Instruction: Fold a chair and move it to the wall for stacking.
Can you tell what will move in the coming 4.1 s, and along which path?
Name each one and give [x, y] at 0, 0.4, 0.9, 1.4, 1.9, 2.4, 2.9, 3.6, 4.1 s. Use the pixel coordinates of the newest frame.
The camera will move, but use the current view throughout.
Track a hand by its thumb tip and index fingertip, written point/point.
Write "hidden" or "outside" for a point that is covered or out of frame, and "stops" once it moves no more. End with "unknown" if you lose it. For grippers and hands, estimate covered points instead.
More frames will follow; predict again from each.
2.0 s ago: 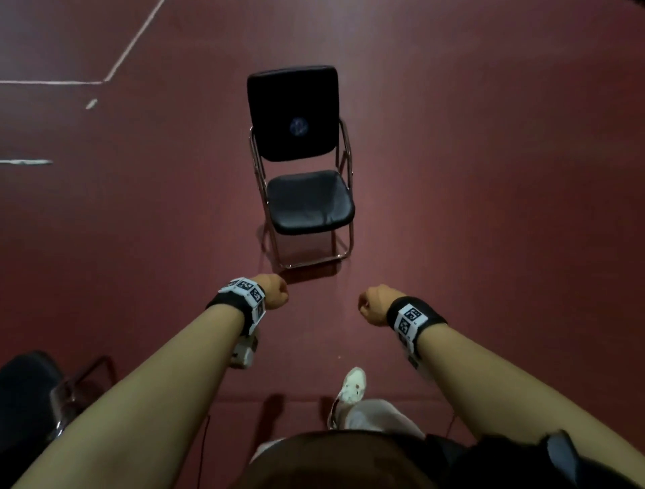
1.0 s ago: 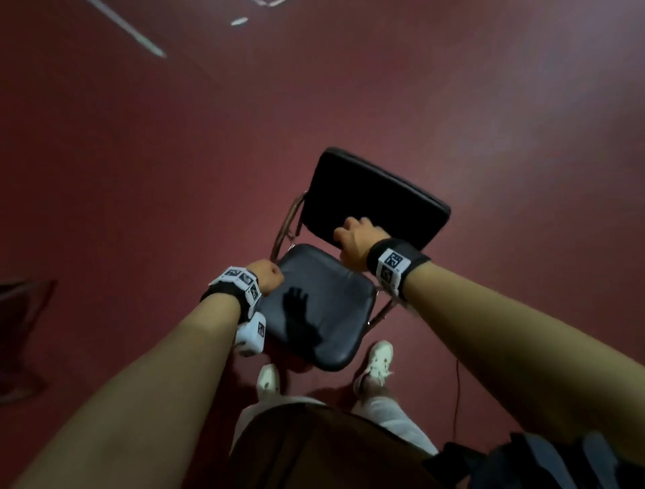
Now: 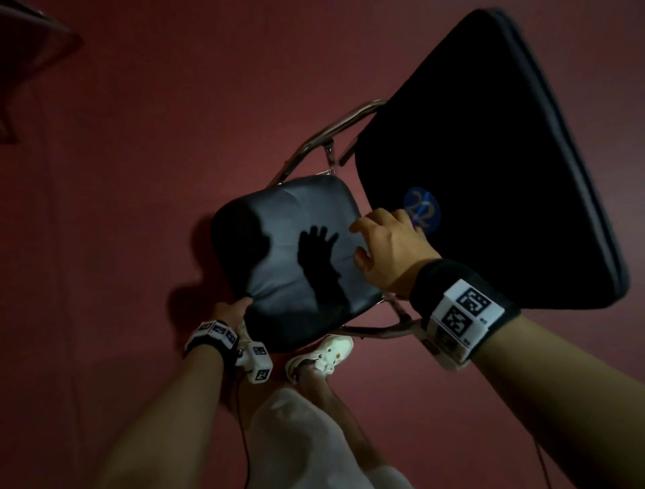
black folding chair with blue 22 sticker: [373, 222] [382, 223] [388, 220] [400, 224] [391, 218] [396, 224] [403, 209] [331, 258] [332, 243]
left hand: [253, 298]/[236, 312] [265, 278]/[253, 288] [276, 277]/[256, 298] [284, 296]/[264, 313] [286, 295]/[263, 314] [354, 200]/[359, 261] [391, 180]/[386, 227] [298, 144]/[330, 91] [260, 175]/[289, 152]
right hand: [354, 251]/[353, 225] [339, 271]/[335, 257] [399, 200]/[398, 174] [540, 151]/outside [530, 130]/[634, 63] [494, 201]/[523, 164] [497, 223]/[552, 190] [409, 291]/[419, 237] [400, 270]/[418, 165]

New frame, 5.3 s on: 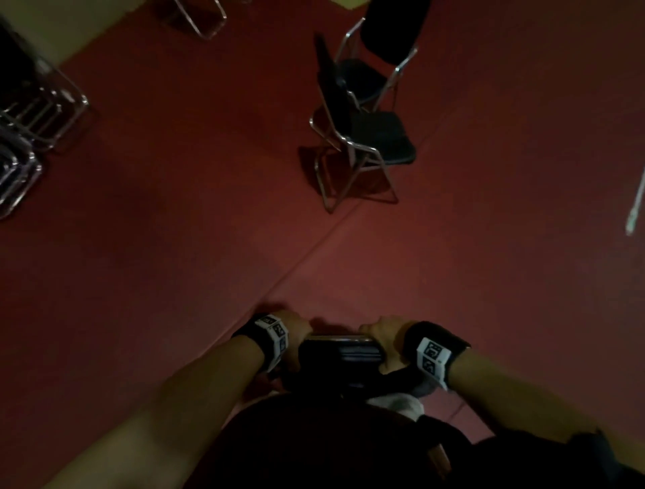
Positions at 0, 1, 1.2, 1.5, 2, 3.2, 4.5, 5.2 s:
black folding chair with blue 22 sticker: [341, 361] [196, 179] [146, 157] [75, 119] outside outside [71, 165] [71, 165]
left hand: [295, 367]/[292, 349] [173, 216]/[171, 213] [124, 170]/[119, 170] [55, 138]/[45, 134] outside outside outside [43, 16]/[53, 27]
right hand: [379, 365]/[364, 336] [212, 158]/[188, 150] [170, 147]/[153, 140] [106, 107]/[95, 105] [19, 63]/[17, 67] outside outside [75, 43]/[91, 52]

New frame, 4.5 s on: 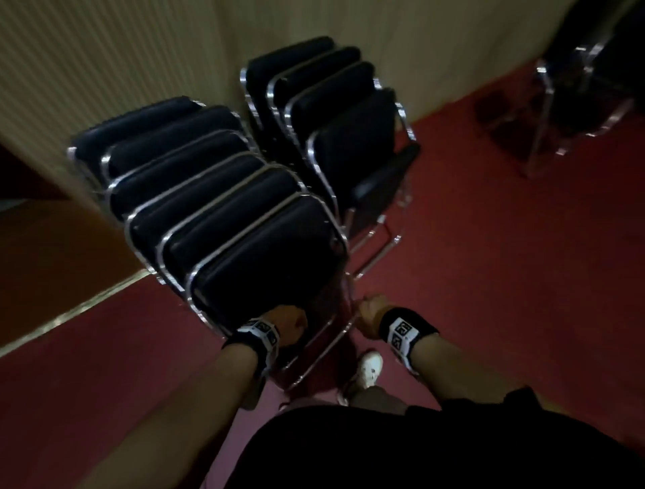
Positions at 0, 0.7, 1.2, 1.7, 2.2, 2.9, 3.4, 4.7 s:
left hand: [302, 327]/[306, 327] outside outside outside outside outside outside outside
right hand: [361, 319]/[362, 306] outside outside outside outside outside outside outside

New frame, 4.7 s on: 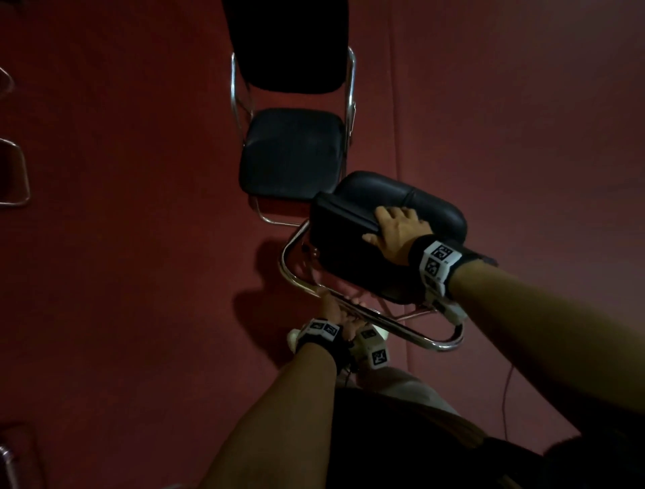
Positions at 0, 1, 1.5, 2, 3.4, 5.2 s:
black folding chair with chrome frame: [378, 252] [367, 275] [372, 269] [383, 289] [336, 314] outside
left hand: [325, 289]/[353, 304] [300, 290]/[347, 301] [315, 283]/[330, 299] [322, 311]/[338, 282] [254, 363]/[278, 326] outside
right hand: [365, 234]/[378, 216] [326, 316]/[332, 285] [360, 302]/[350, 257] [366, 348]/[362, 305] [352, 312]/[359, 303] outside

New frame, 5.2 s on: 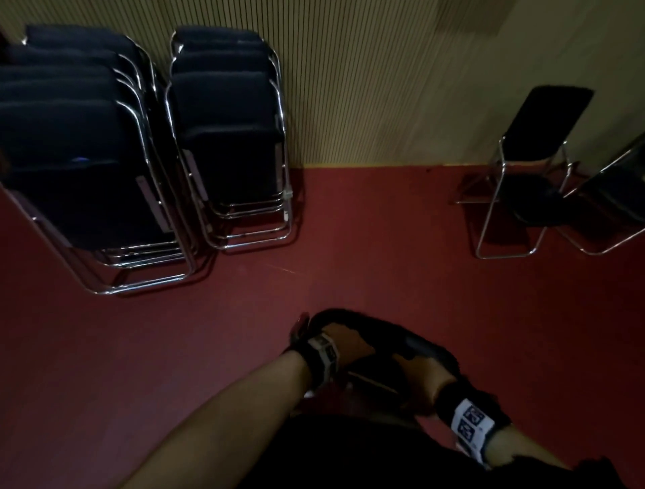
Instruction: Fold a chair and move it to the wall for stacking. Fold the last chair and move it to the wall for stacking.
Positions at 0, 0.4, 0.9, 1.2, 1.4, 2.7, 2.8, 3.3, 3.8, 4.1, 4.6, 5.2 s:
black folding chair with chrome frame: [381, 358] [329, 236] [264, 185] [268, 194] [251, 179] [257, 179] [247, 179] [210, 143] [219, 109] [224, 121] [292, 218] [292, 218]
left hand: [356, 355]/[362, 341] [298, 238]/[308, 209] [230, 165]/[234, 176] [205, 163]/[207, 177] [229, 162]/[234, 177] [224, 171]/[231, 150] [212, 171]/[222, 149] [173, 130]/[180, 117] [181, 106]/[177, 87] [184, 121]/[186, 120] [223, 133]/[230, 139] [296, 375]/[298, 379]
right hand: [378, 394]/[384, 349] [330, 264]/[338, 240] [273, 187]/[293, 183] [270, 178]/[292, 181] [255, 166]/[273, 168] [282, 171]/[277, 144] [266, 161]/[265, 147] [228, 129]/[233, 125] [243, 94]/[242, 83] [246, 97]/[248, 81] [256, 136]/[260, 146] outside

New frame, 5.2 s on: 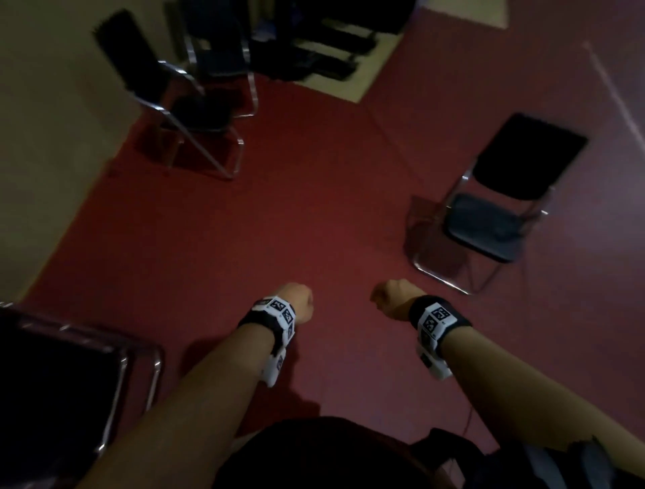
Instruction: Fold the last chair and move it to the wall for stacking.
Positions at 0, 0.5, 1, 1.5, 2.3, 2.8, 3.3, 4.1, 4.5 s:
black folding chair with chrome frame: [496, 204] [496, 204] [496, 204] [496, 204] [496, 204] [459, 172] [458, 188] [439, 207] [442, 203]
left hand: [306, 304]/[307, 306] [409, 255]/[414, 256] [458, 195]/[456, 200] [507, 160]/[504, 164] [491, 113]/[482, 114] [494, 107]/[487, 114] [493, 116]/[478, 124] [483, 127]/[468, 134] [487, 126]/[472, 134]
right hand: [376, 295]/[373, 298] [501, 299]/[491, 302] [530, 220]/[519, 222] [568, 196]/[559, 202] [538, 119]/[534, 116] [500, 116]/[497, 108] [501, 122]/[497, 129] [469, 157]/[464, 155] [473, 149]/[471, 154]

